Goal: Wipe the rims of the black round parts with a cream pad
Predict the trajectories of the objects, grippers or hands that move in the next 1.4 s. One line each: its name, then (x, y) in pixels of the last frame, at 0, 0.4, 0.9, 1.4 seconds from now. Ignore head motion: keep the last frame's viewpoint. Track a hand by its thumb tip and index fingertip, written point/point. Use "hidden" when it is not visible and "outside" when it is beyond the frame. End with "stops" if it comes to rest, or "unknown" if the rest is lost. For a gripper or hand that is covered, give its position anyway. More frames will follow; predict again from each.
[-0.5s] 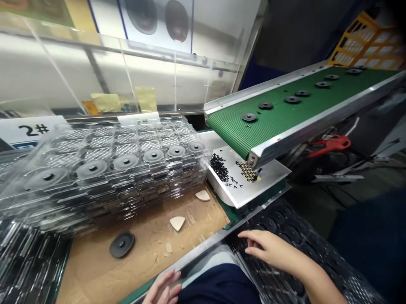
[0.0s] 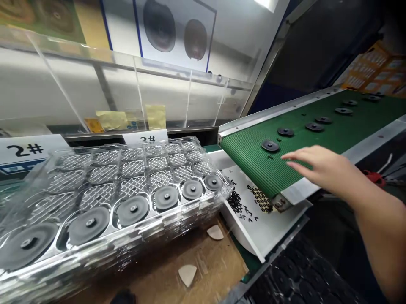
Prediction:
black round part: (271, 146) (271, 142) outside outside
right hand: (287, 163)/(281, 158) (265, 147)/(266, 125) outside unknown

